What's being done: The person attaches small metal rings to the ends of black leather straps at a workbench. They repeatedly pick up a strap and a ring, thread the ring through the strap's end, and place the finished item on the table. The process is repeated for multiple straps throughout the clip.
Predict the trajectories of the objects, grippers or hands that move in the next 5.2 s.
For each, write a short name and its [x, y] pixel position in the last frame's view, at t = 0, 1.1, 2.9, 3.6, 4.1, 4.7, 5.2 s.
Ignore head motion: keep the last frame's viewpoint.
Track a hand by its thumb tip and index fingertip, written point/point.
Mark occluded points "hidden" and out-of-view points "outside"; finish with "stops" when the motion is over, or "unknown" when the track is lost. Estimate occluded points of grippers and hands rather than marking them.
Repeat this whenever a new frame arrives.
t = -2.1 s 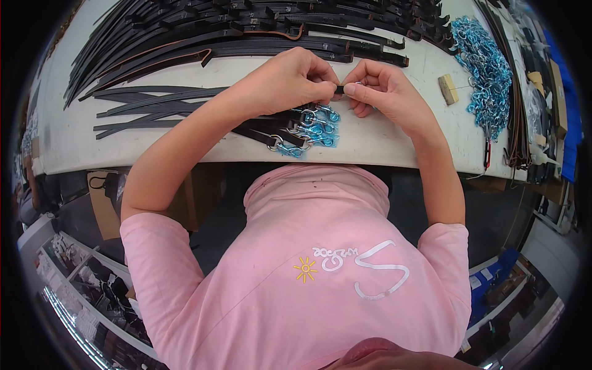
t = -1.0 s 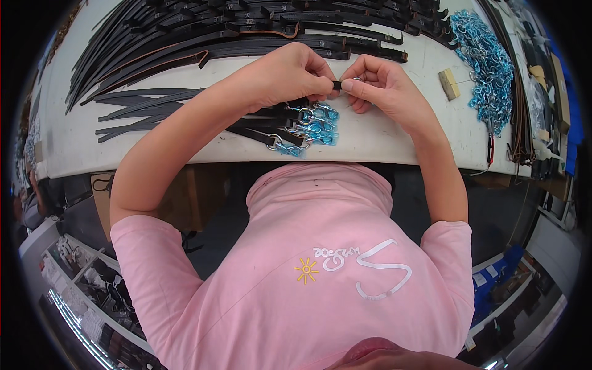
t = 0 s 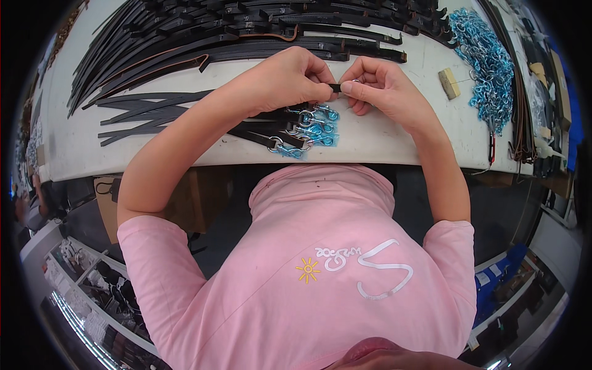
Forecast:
black leather strap with blue snap hook: [335, 88] [334, 88] [314, 88] [314, 88] [319, 87] [314, 87] [317, 82]
left hand: [331, 96]/[328, 97] [332, 100]/[327, 97] [327, 95]/[325, 88] [326, 96]/[324, 89] [325, 95]/[325, 86] [328, 95]/[325, 85] [307, 77]/[319, 72]

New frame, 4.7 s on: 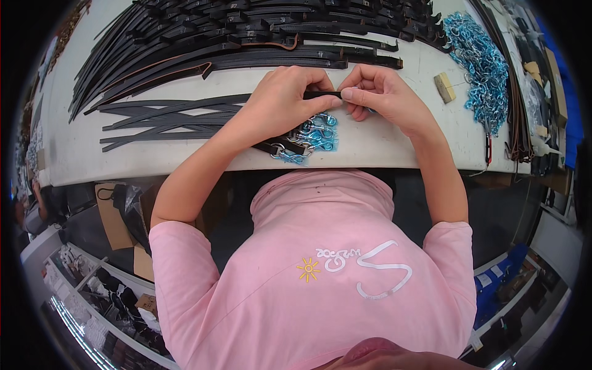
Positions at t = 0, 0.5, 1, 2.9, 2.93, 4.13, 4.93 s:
black leather strap with blue snap hook: [314, 94] [317, 90] [239, 96] [312, 96] [312, 95] [235, 103] [233, 104]
left hand: [328, 102]/[325, 93] [308, 85]/[319, 79] [330, 100]/[322, 92] [329, 108]/[325, 102] [329, 109]/[325, 100] [323, 113]/[326, 100] [219, 97]/[207, 103]
right hand: [342, 93]/[344, 94] [348, 88]/[349, 91] [350, 92]/[348, 93] [347, 92]/[346, 94] [347, 91]/[347, 93] [331, 103]/[340, 114] [332, 103]/[324, 91]

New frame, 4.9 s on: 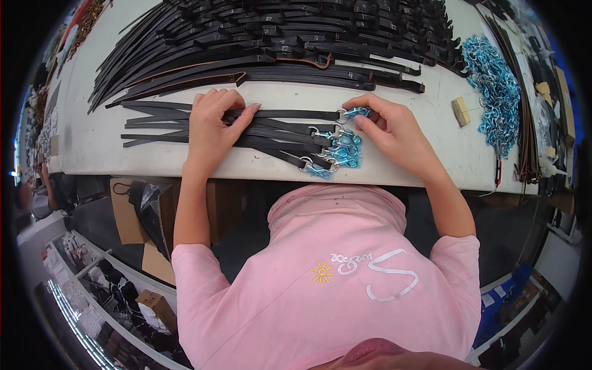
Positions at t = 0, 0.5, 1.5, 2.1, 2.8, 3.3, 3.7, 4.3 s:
black leather strap with blue snap hook: [265, 114] [261, 109] [261, 109] [292, 112] [328, 110] [327, 108] [325, 110] [302, 107]
left hand: [251, 106]/[239, 110] [246, 98]/[242, 95] [299, 85]/[299, 80] [300, 115]/[303, 101] [318, 112]/[319, 114] [319, 113]/[317, 113] [319, 119]/[316, 116] [312, 113]/[313, 107]
right hand: [359, 121]/[351, 109] [386, 126]/[377, 121] [444, 243]/[435, 243] [350, 122]/[350, 110] [338, 117]/[339, 106] [337, 115]/[339, 103] [336, 117]/[336, 106] [334, 120]/[335, 109]

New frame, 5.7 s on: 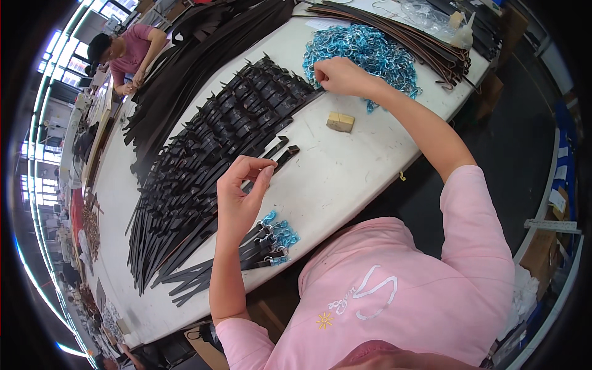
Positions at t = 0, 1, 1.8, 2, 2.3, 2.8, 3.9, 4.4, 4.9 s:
black leather strap with brown underside: hidden hidden [241, 214] [216, 206] [222, 215] [225, 213] [239, 206] [211, 243] [213, 236]
blue snap hook with metal ring: hidden hidden [254, 197] [223, 189] [232, 189] [234, 187] [252, 202] [253, 191] [260, 194]
left hand: [269, 170]/[272, 165] [142, 229]/[136, 205] [253, 210]/[254, 204] [228, 204]/[230, 203] [232, 204]/[234, 204] [234, 203]/[235, 204] [247, 202]/[256, 209] [251, 210]/[245, 196] [257, 213]/[249, 198]
right hand: [324, 83]/[324, 79] [335, 86]/[326, 79] [253, 198]/[251, 188] [279, 194]/[269, 193] [307, 194]/[281, 200] [306, 192]/[286, 197] [255, 198]/[256, 194] [255, 187]/[257, 183] [260, 189]/[264, 188]

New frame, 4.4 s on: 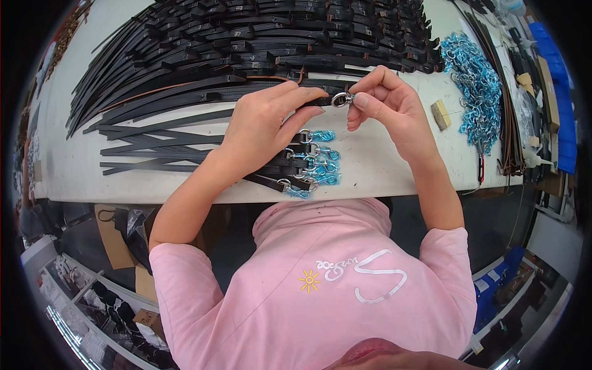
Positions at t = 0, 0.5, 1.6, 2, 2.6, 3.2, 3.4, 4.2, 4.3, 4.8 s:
black leather strap with brown underside: [222, 115] [231, 107] [237, 122] [224, 123] [227, 124] [325, 125] stops
blue snap hook with metal ring: [347, 98] [344, 106] [340, 128] [337, 124] [341, 116] stops
left hand: [312, 112]/[321, 91] [315, 120]/[330, 99] [331, 145]/[341, 115] [313, 133]/[317, 116] [309, 129]/[315, 115] [318, 125]/[316, 128] [319, 127]/[316, 129] [321, 128]/[320, 127] [318, 128]/[319, 127] [322, 133]/[318, 130]
right hand: [359, 98]/[357, 93] [353, 102]/[351, 103] [338, 131]/[325, 127] [337, 125]/[333, 129] stops

